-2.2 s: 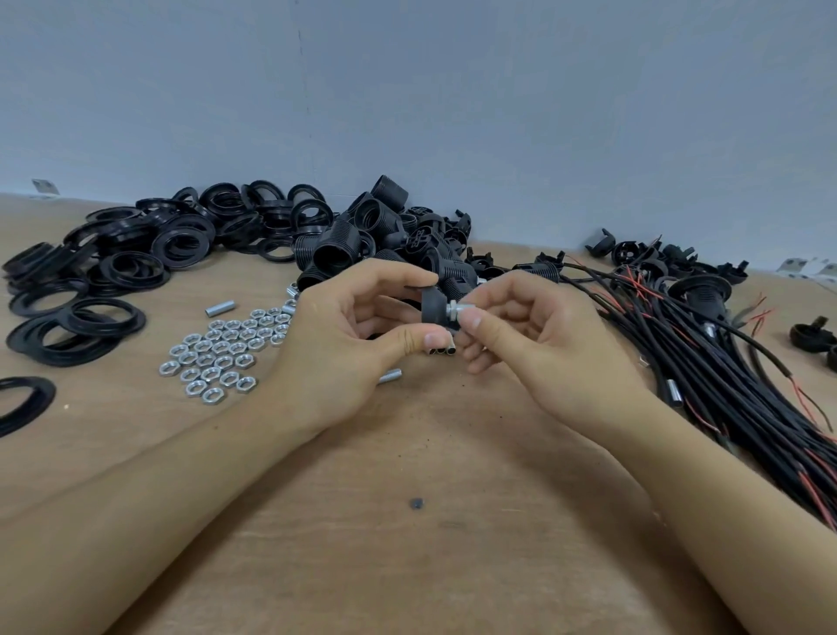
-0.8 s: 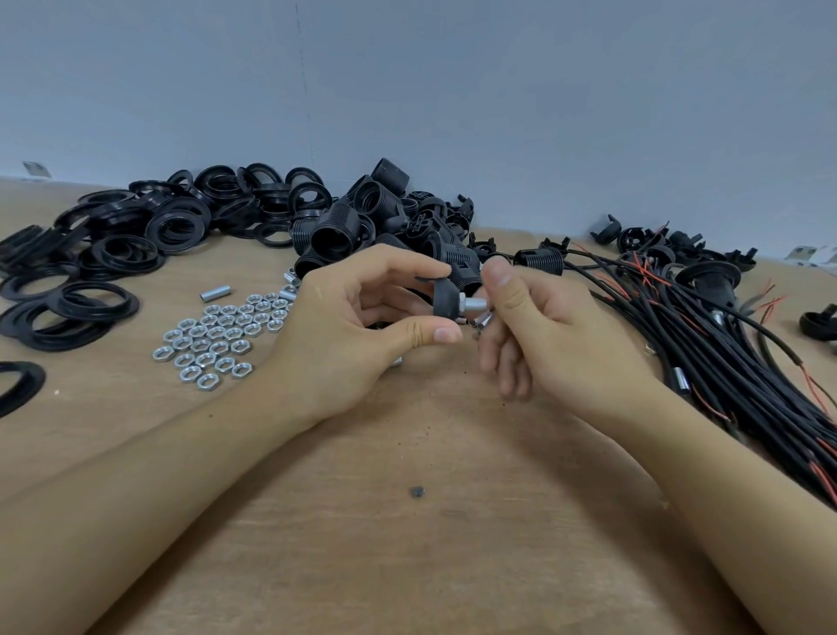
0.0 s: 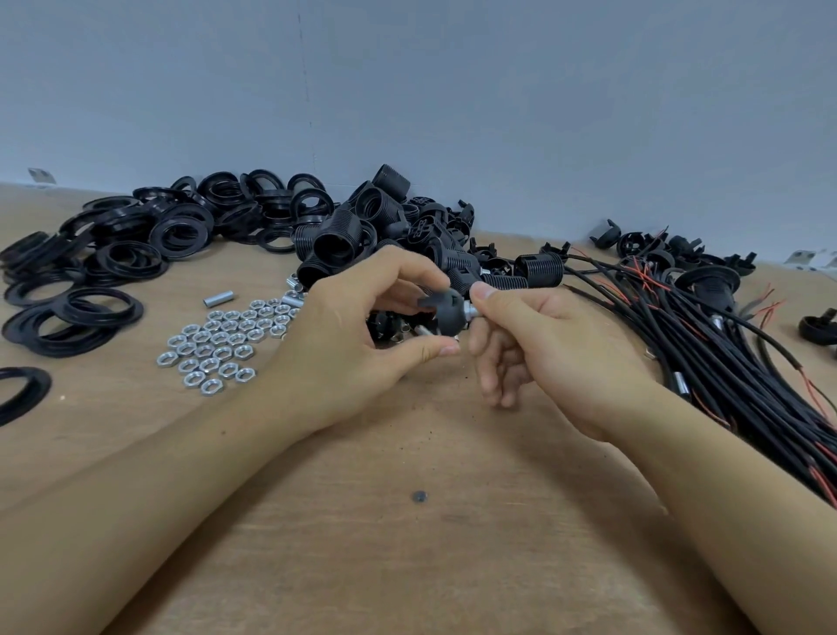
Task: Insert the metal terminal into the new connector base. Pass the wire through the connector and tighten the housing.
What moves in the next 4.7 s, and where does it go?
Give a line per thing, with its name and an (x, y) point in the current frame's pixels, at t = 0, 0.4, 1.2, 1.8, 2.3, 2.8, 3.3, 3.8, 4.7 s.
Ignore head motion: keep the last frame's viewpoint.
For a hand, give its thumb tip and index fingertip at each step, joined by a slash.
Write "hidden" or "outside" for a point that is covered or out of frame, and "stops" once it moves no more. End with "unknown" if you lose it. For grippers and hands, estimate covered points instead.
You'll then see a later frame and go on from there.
black connector cap: (447, 312) (459, 295) (412, 294) (396, 258) (400, 275) (402, 278) (409, 285) (420, 263) (558, 275)
threaded metal tube with nut: (471, 310) (476, 303) (433, 305) (404, 236) hidden hidden hidden hidden (542, 280)
black two-wire cable: hidden hidden hidden (646, 226) (614, 229) (593, 244) (588, 244) (494, 274) (514, 289)
left hand: (459, 341)/(445, 272) (417, 290)/(410, 253) (418, 314)/(421, 263) (423, 263)/(411, 253) (388, 241)/(418, 256) (391, 244)/(421, 264) (397, 252)/(427, 273) (393, 245)/(408, 244) (471, 328)/(494, 290)
right hand: (474, 284)/(481, 350) (477, 303)/(470, 332) (663, 316)/(659, 305) (651, 201)/(643, 206) (623, 199)/(609, 215) (625, 196)/(608, 213) (624, 200)/(602, 218) (497, 275)/(515, 275) (575, 233)/(541, 237)

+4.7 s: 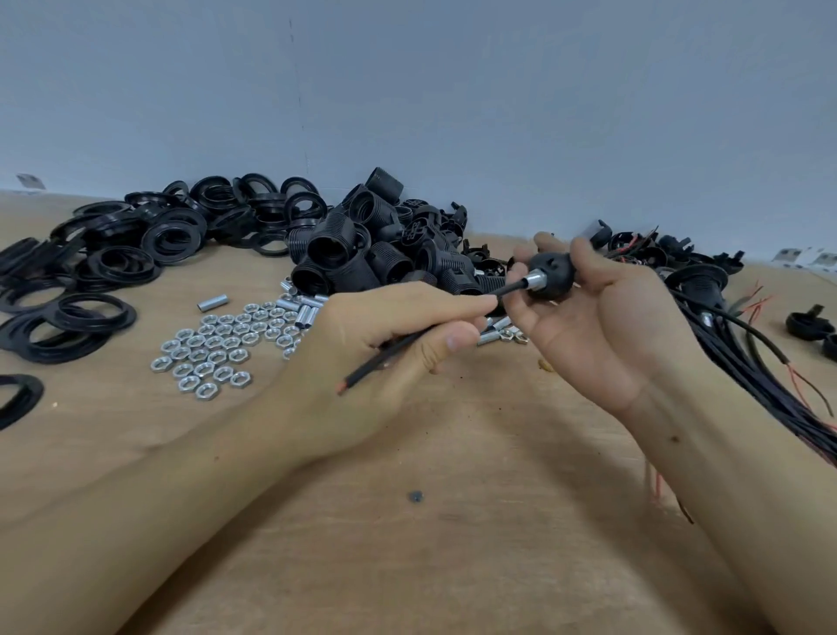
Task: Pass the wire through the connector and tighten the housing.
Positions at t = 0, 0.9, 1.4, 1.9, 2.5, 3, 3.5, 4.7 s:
black connector cap: (551, 275) (519, 364) (529, 349) (514, 370) (516, 376) (515, 342) (504, 349) (491, 386)
threaded metal tube with nut: (535, 280) (545, 333) (553, 374) (538, 393) hidden hidden hidden hidden
black two-wire cable: (507, 289) (612, 439) (606, 437) (605, 456) (607, 465) (484, 334) (480, 344) (448, 308)
black threaded socket housing: (351, 237) (327, 243) (375, 256) (393, 351) (380, 319) (383, 329) stops
left hand: (466, 328)/(487, 290) (354, 251)/(325, 229) (364, 232)/(386, 243) (438, 296)/(445, 307) (412, 246)/(418, 300) (414, 244)/(423, 314) (416, 248)/(426, 307) (408, 259)/(417, 310)
right hand: (567, 233)/(533, 238) (469, 295)/(452, 287) (475, 277)/(472, 281) (470, 276)/(459, 291) (454, 282)/(449, 305) (422, 326)/(425, 343) (420, 326)/(426, 329) (427, 325)/(423, 325)

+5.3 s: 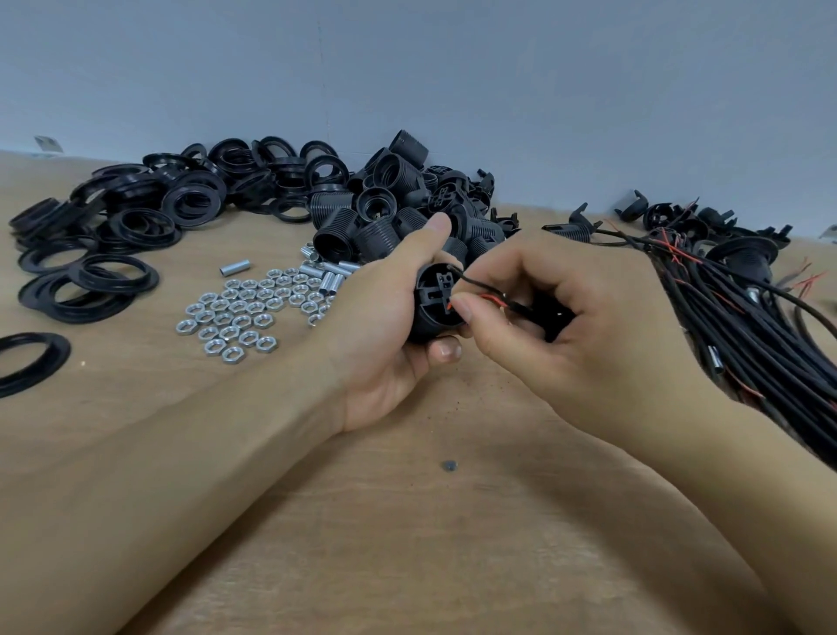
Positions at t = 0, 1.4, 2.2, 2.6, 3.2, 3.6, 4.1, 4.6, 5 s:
black connector cap: (552, 314) (526, 353) (526, 365) (529, 354) (532, 337) (535, 326) (552, 364) (565, 391) (582, 389)
black two-wire cable: (519, 309) (453, 296) (456, 301) (455, 316) (452, 324) (454, 326) (456, 317) (648, 429) (660, 438)
black threaded socket housing: (435, 300) (433, 289) (438, 287) (441, 295) (441, 305) (445, 314) (445, 303) (423, 297) (427, 297)
left hand: (453, 221)/(469, 273) (435, 208)/(443, 265) (430, 202)/(438, 267) (440, 212)/(434, 273) (437, 218)/(442, 284) (421, 232)/(452, 302) (428, 210)/(454, 291) (430, 271)/(448, 288) (429, 266)/(455, 284)
right hand: (459, 295)/(462, 303) (467, 279)/(460, 278) (464, 280)/(469, 302) (457, 297)/(469, 319) (453, 292)/(466, 315) (454, 293)/(469, 312) (462, 271)/(466, 295) (520, 374)/(512, 344) (562, 434)/(531, 359)

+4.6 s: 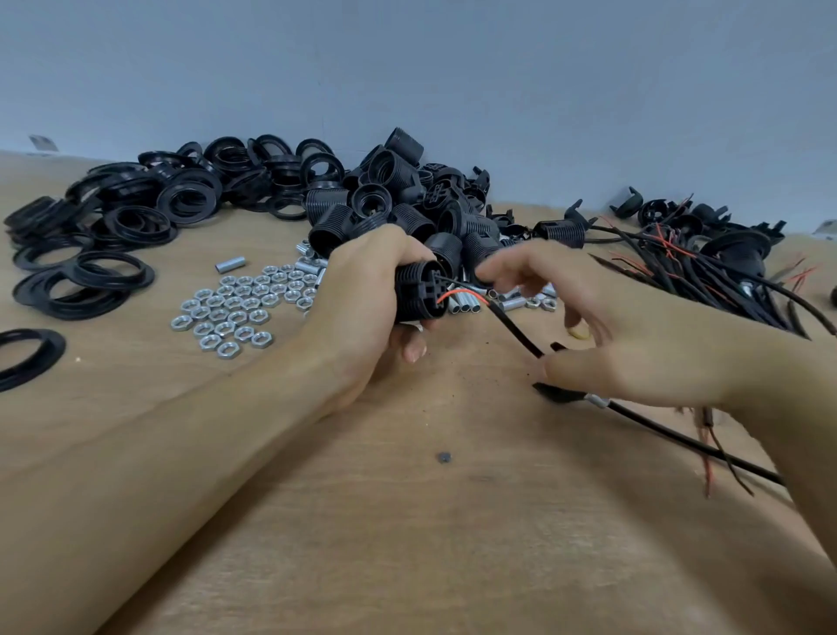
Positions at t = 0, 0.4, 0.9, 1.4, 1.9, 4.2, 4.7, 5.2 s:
black connector cap: (560, 385) (576, 381) (526, 313) (501, 309) (490, 292) hidden (467, 298) (476, 287)
threaded metal tube with nut: (596, 399) hidden hidden hidden hidden hidden (493, 311) (505, 301)
black two-wire cable: (641, 419) (652, 428) (638, 416) (625, 418) (681, 417) hidden (511, 316) (535, 313)
black threaded socket housing: (417, 291) (421, 290) (443, 285) (435, 288) (436, 281) hidden hidden (434, 283)
left hand: (424, 265)/(442, 282) (423, 260)/(449, 277) (455, 247)/(457, 263) (492, 242)/(461, 262) (460, 206)/(444, 242) unknown
right hand: (516, 368)/(507, 339) (556, 426)/(525, 352) (524, 348)/(495, 261) (502, 322)/(470, 249) (472, 312)/(468, 323) unknown

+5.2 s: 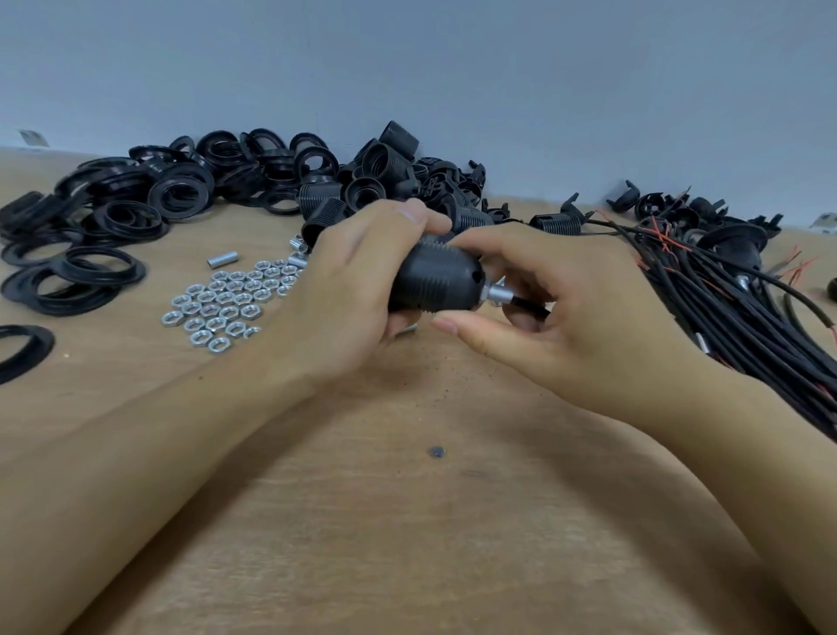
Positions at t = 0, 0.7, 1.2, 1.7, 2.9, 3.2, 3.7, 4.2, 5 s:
black connector cap: (468, 280) (480, 279) (479, 288) (474, 299) (505, 249) (510, 246) (519, 247) (505, 258) (511, 238)
threaded metal tube with nut: (498, 295) (509, 291) (510, 293) (505, 301) (534, 260) (538, 257) (543, 260) (536, 266) (538, 252)
black two-wire cable: (528, 306) (531, 296) (533, 297) (528, 303) (558, 265) (568, 263) (566, 268) (564, 274) (562, 259)
black threaded socket housing: (426, 276) (440, 277) (434, 286) (431, 299) (459, 241) (461, 236) (469, 238) (462, 248) (472, 232)
black plastic ring: hidden hidden (93, 265) (118, 219) (423, 229) (419, 226) (431, 236) (425, 238) (443, 225)
left hand: (416, 218)/(457, 229) (425, 203)/(451, 251) (246, 223)/(221, 209) (231, 251)/(199, 235) (416, 215)/(444, 215) (403, 211)/(436, 199) (418, 212)/(444, 195) (335, 147)/(393, 144) (372, 168)/(400, 180)
right hand: (438, 314)/(441, 264) (443, 315)/(432, 253) (454, 323)/(455, 275) (451, 333)/(445, 283) (479, 276)/(483, 226) (478, 273)/(483, 222) (503, 263)/(492, 216) (481, 280)/(486, 229) (491, 261)/(491, 205)

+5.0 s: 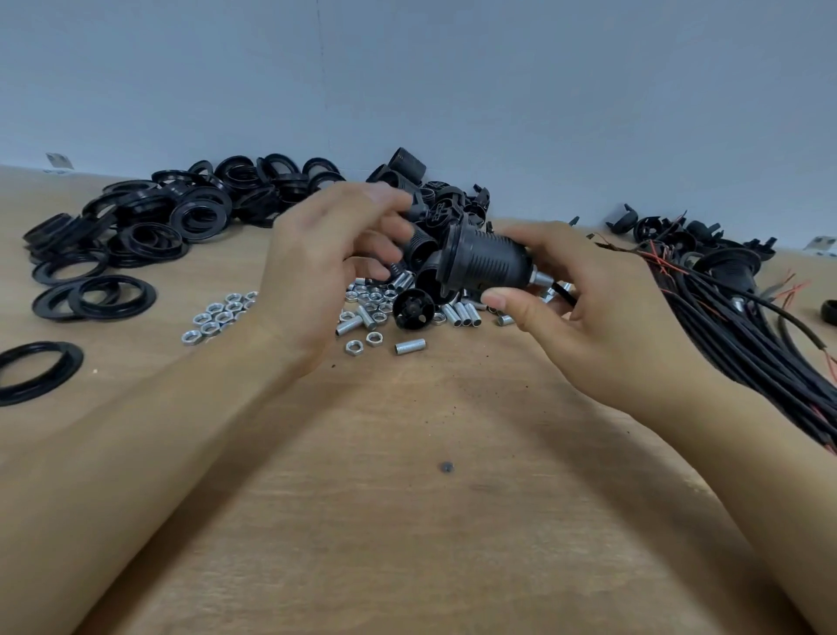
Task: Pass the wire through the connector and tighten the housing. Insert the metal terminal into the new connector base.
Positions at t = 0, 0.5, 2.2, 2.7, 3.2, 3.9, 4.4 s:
black connector cap: (517, 266) (550, 229) hidden (711, 263) (735, 268) stops
threaded metal tube with nut: (541, 279) (576, 248) hidden hidden (751, 286) stops
black two-wire cable: (565, 293) (612, 266) hidden (801, 422) outside stops
black threaded socket housing: (480, 259) (514, 216) hidden (696, 250) (713, 252) stops
black plastic ring: (454, 254) (491, 202) hidden (691, 235) (701, 239) stops
black connector cap: (413, 309) (413, 309) hidden hidden hidden (394, 301) (380, 290)
left hand: (388, 200)/(413, 210) (413, 238)/(431, 237) (431, 284)/(452, 284) (437, 298)/(450, 294) (436, 298)/(453, 294) (384, 282)/(393, 274) (377, 270)/(377, 251)
right hand: (497, 286)/(497, 233) (520, 251)/(533, 199) unknown

